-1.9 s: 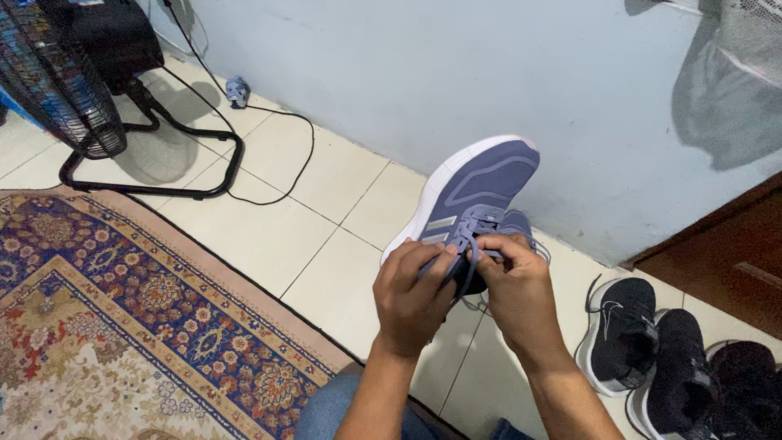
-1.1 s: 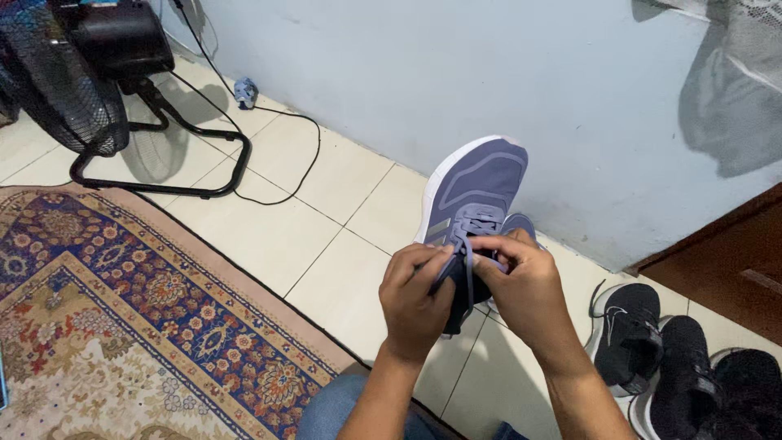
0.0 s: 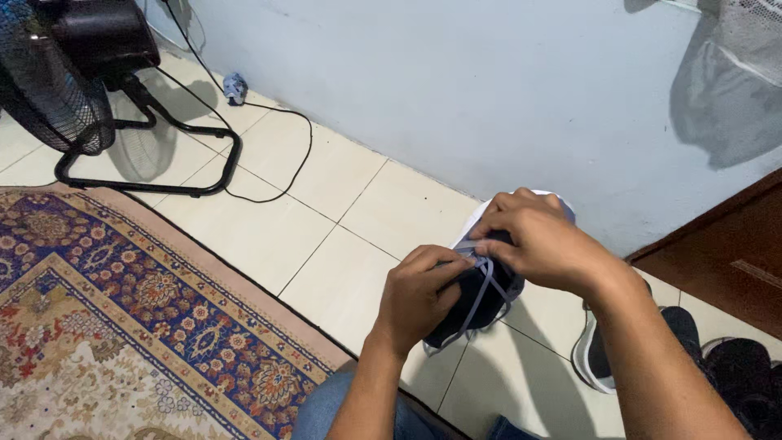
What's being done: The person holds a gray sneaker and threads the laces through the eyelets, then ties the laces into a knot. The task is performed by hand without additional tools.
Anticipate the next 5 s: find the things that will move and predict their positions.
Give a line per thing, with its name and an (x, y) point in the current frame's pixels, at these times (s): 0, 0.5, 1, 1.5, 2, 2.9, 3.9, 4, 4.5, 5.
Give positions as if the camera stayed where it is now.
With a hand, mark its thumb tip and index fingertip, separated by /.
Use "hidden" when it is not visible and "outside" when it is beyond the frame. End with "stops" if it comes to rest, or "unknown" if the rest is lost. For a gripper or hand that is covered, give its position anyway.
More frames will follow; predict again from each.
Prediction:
gray-purple sneaker with white sole: (486, 254) (464, 231) (445, 205) (470, 238) (457, 202) (454, 199) (455, 197) (454, 197) (450, 195) (458, 199)
gray-purple shoelace: (483, 265) (461, 233) (451, 205) (480, 225) (459, 200) (455, 201) stops
left hand: (458, 279)/(470, 264) (437, 265)/(446, 243) (428, 264)/(424, 258) (395, 242)/(451, 245) (390, 245)/(443, 231) (386, 245)/(440, 230) (384, 244)/(441, 230) (384, 242)/(442, 230) (382, 243)/(439, 229) (389, 243)/(446, 230)
right hand: (477, 249)/(474, 237) (479, 191)/(475, 179) (490, 233)/(489, 222) (513, 200)/(503, 188) (491, 215)/(500, 209) (495, 214)/(505, 201) (507, 218)/(511, 217) (501, 218)/(510, 209) (509, 214)/(510, 217) (484, 212)/(493, 207)

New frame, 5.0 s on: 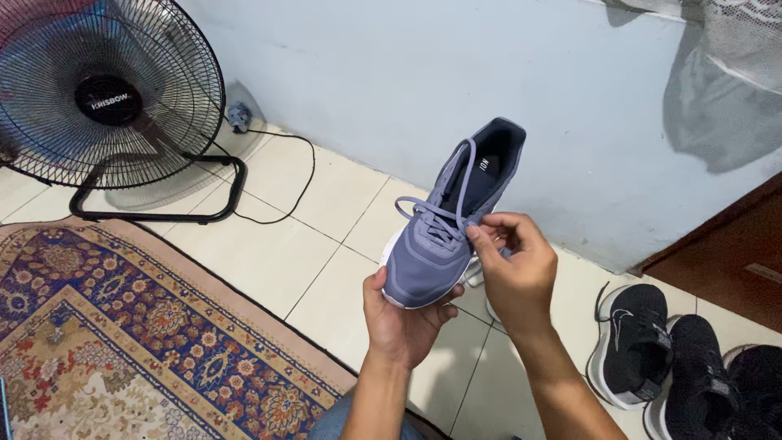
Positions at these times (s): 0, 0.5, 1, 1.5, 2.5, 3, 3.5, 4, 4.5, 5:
gray-purple sneaker with white sole: (450, 218) (443, 215) (445, 217) (440, 214) (443, 215) (446, 214) (453, 218) (450, 216) (456, 216) (464, 243)
gray-purple shoelace: (445, 221) (442, 221) (443, 221) (438, 220) (442, 222) (445, 221) (451, 225) (449, 225) (453, 226) (469, 254)
left hand: (381, 264)/(439, 249) (376, 264)/(434, 247) (383, 265)/(437, 249) (373, 264)/(430, 247) (377, 266)/(434, 250) (379, 267)/(436, 249) (385, 270)/(439, 252) (381, 268)/(440, 252) (386, 268)/(444, 251) (400, 264)/(474, 253)
right hand: (476, 229)/(485, 224) (501, 225)/(497, 231) (472, 231)/(479, 222) (512, 225)/(511, 226) (518, 227)/(513, 224) (484, 232)/(483, 232) (490, 233)/(495, 217) (498, 235)/(498, 237) (520, 219)/(527, 195) (505, 238)/(505, 223)

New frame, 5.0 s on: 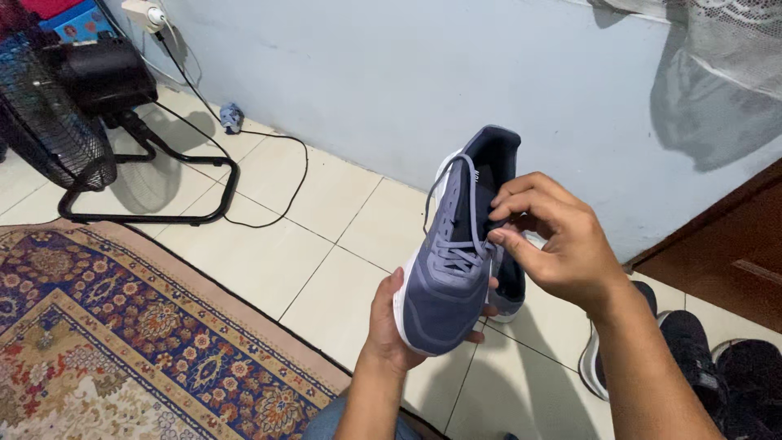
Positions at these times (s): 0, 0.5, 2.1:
gray-purple sneaker with white sole: (457, 242) (453, 240) (394, 229)
gray-purple shoelace: (462, 252) (464, 249) (501, 257)
left hand: (395, 263)/(467, 251) (410, 275)/(436, 245) (363, 261)/(407, 240)
right hand: (496, 236)/(497, 221) (519, 182)/(519, 177) outside

